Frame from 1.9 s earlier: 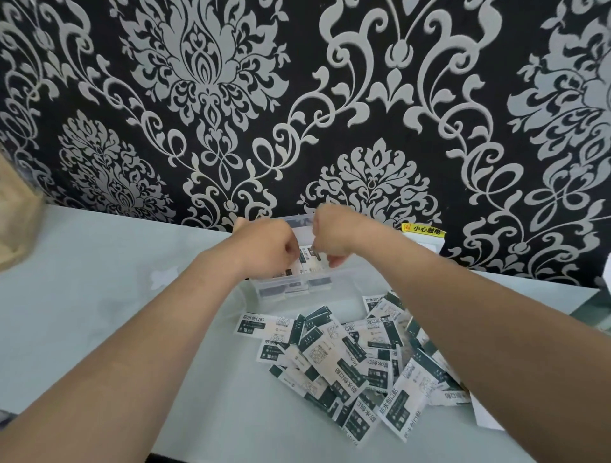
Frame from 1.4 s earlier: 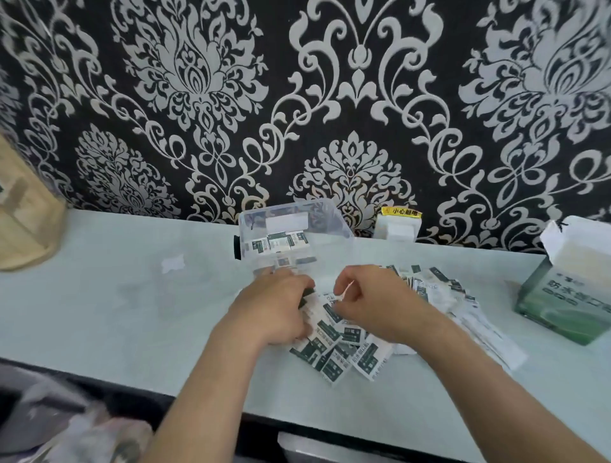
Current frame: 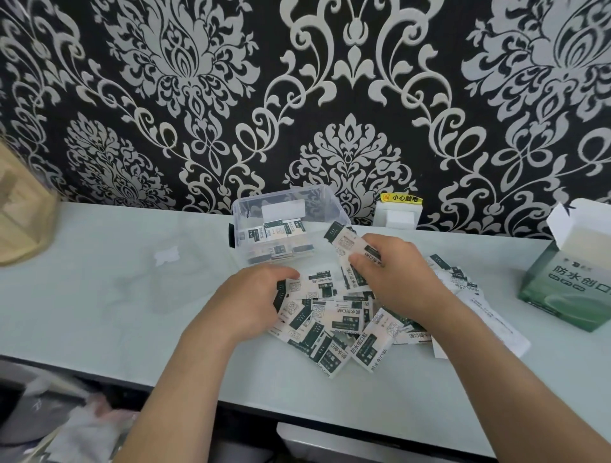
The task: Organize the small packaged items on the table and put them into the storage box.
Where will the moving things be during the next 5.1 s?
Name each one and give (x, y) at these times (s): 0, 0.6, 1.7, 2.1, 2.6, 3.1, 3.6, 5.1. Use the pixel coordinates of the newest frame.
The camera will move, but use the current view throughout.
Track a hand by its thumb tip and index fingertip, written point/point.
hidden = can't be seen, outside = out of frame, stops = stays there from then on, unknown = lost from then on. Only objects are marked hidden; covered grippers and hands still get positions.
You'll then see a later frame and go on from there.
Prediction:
stack of green and white bandage packets: (351, 244) (341, 263) (357, 273) (388, 256) (377, 265) (370, 273) (382, 246) (326, 273)
left hand: (266, 308)/(301, 270) (278, 263)/(294, 265) (343, 267)/(343, 228) (344, 308)/(340, 270) (308, 271)/(306, 278) (298, 275)/(303, 281) (393, 281)/(398, 270) (318, 216)/(335, 247)
right hand: (351, 252)/(350, 260) (336, 263)/(326, 258) (336, 263)/(324, 282) (375, 251)/(366, 264) (369, 263)/(362, 275) (361, 262)/(354, 271) (381, 230)/(360, 245) (320, 297)/(338, 290)

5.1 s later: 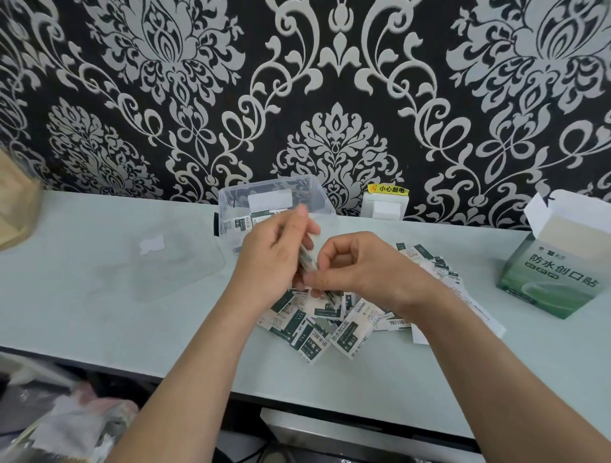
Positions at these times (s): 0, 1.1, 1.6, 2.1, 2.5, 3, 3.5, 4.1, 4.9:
stack of green and white bandage packets: (306, 260) (298, 233) (336, 244) (326, 248) (338, 259) (325, 271) (331, 262) (318, 246) (287, 202)
left hand: (300, 203)/(317, 235) (285, 232)/(278, 211) (328, 246)/(338, 198) (319, 246)/(335, 210) (311, 258)/(348, 239) (309, 262)/(330, 258) (361, 298)/(365, 215) (299, 231)/(317, 224) (262, 209)/(286, 211)
right hand: (300, 283)/(318, 277) (317, 242)/(313, 246) (325, 231)/(307, 244) (316, 239)/(312, 265) (324, 259)/(325, 267) (313, 284)/(337, 284) (319, 260)/(330, 263) (326, 251)/(328, 245) (298, 204)/(301, 192)

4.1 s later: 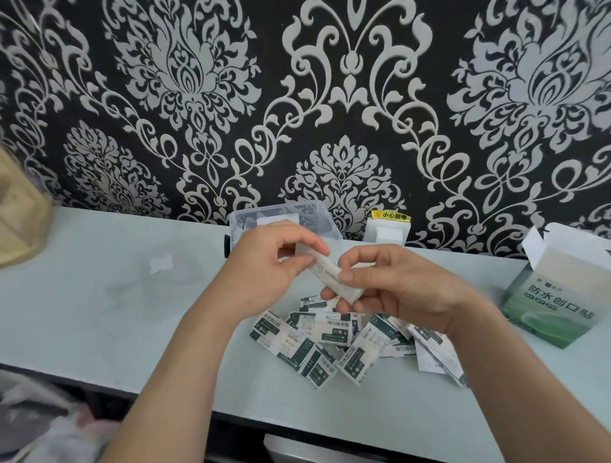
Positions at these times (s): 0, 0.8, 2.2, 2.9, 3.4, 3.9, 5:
stack of green and white bandage packets: (328, 273) (294, 226) (291, 240) stops
stack of green and white bandage packets: hidden hidden hidden hidden (352, 308) (374, 295) (482, 318)
left hand: (310, 258)/(329, 253) (270, 232)/(294, 235) (270, 240)/(291, 246) (326, 312)/(344, 285) (324, 306)/(334, 288) (317, 259)/(321, 259) (446, 337)/(422, 298)
right hand: (338, 280)/(339, 273) (306, 229)/(310, 218) (312, 259)/(314, 239) (354, 297)/(355, 281) (361, 324)/(351, 298) (384, 286)/(373, 287) (468, 302)/(466, 313)

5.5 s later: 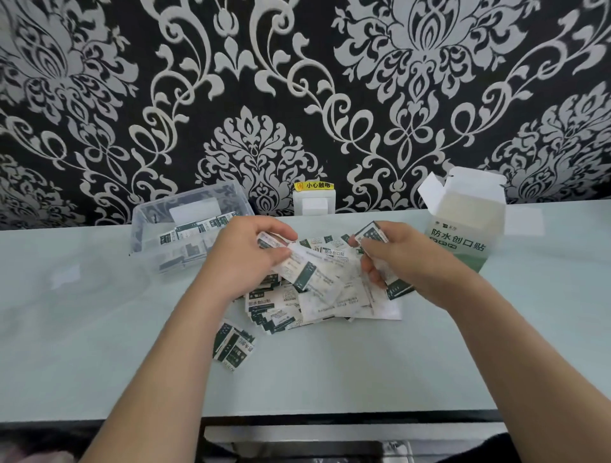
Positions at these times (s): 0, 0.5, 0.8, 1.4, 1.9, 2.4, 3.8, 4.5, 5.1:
stack of green and white bandage packets: (384, 260) (343, 256) (354, 239) (348, 253) (373, 262) (345, 255) (321, 267) (290, 244) (279, 239)
left hand: (291, 248)/(299, 237) (298, 220)/(309, 210) (321, 262)/(353, 251) (319, 253)/(298, 236) (317, 287)/(321, 271) (364, 289)/(352, 269) (283, 200)/(288, 247) (312, 242)/(287, 186) (294, 244)/(288, 208)
right hand: (360, 241)/(352, 248) (353, 198)/(306, 228) (337, 222)/(327, 215) (326, 231)/(316, 238) (357, 244)/(348, 246) (329, 247)/(326, 239) (293, 261)/(274, 248) (273, 231)/(263, 257) (266, 248)/(273, 253)

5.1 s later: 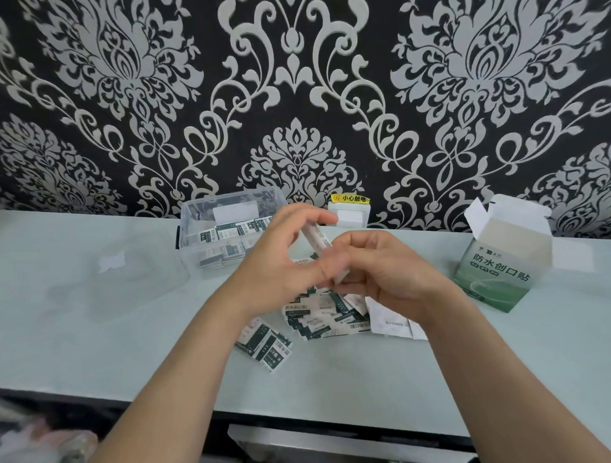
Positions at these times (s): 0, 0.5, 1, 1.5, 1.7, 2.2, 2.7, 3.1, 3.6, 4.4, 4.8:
stack of green and white bandage packets: (324, 248) (250, 206) (223, 224) (215, 233) (213, 233) (230, 232) stops
stack of green and white bandage packets: hidden hidden hidden hidden hidden (393, 311) (414, 311) (417, 305) (375, 267) (405, 249) (430, 266)
left hand: (351, 256)/(342, 219) (240, 189)/(243, 169) (209, 205)/(208, 184) (202, 211)/(209, 208) (190, 200)/(205, 203) (303, 286)/(314, 280) (407, 316)/(387, 280) (380, 296)/(379, 287) (333, 256)/(340, 257) (377, 264)/(370, 265) (376, 292)/(363, 296)
right hand: (318, 256)/(324, 262) (254, 205)/(264, 207) (219, 228)/(227, 220) (209, 232)/(214, 221) (227, 220)/(224, 215) (316, 247)/(310, 247) (400, 291)/(405, 258) (418, 289)/(408, 263) (391, 253)/(386, 254) (399, 236)/(395, 229) (424, 261)/(420, 253)

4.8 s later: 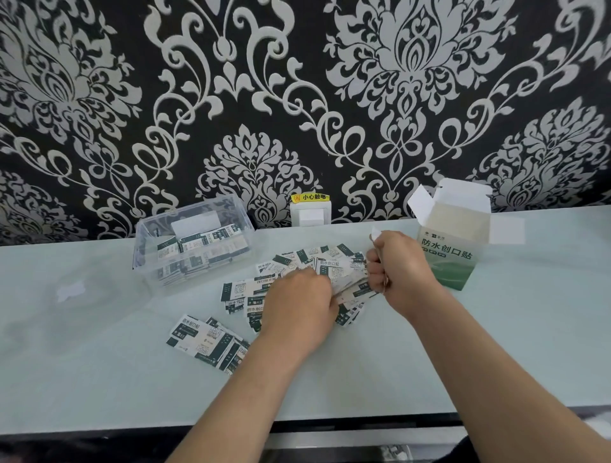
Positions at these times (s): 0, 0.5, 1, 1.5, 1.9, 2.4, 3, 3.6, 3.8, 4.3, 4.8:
stack of green and white bandage packets: (378, 256) (329, 248) (339, 270) (313, 264) (312, 265) (274, 265) (195, 228) (194, 233) (192, 235) (183, 244) (195, 235)
left hand: (333, 287)/(323, 292) (306, 255)/(306, 229) (352, 302)/(345, 220) (338, 294)/(323, 232) (294, 252)/(310, 241) (260, 249)/(274, 241) (199, 214)/(208, 203) (189, 220)/(196, 209) (165, 221)/(185, 218) (162, 242)/(179, 248) (174, 241)/(191, 246)
right hand: (378, 251)/(372, 244) (330, 221)/(327, 229) (320, 247)/(305, 228) (301, 285)/(288, 269) (303, 275)/(284, 262) (264, 285)/(282, 272) (202, 239)/(210, 228) (199, 236)/(207, 228) (203, 238)/(210, 229) (201, 247)/(201, 239) (208, 214)/(209, 227)

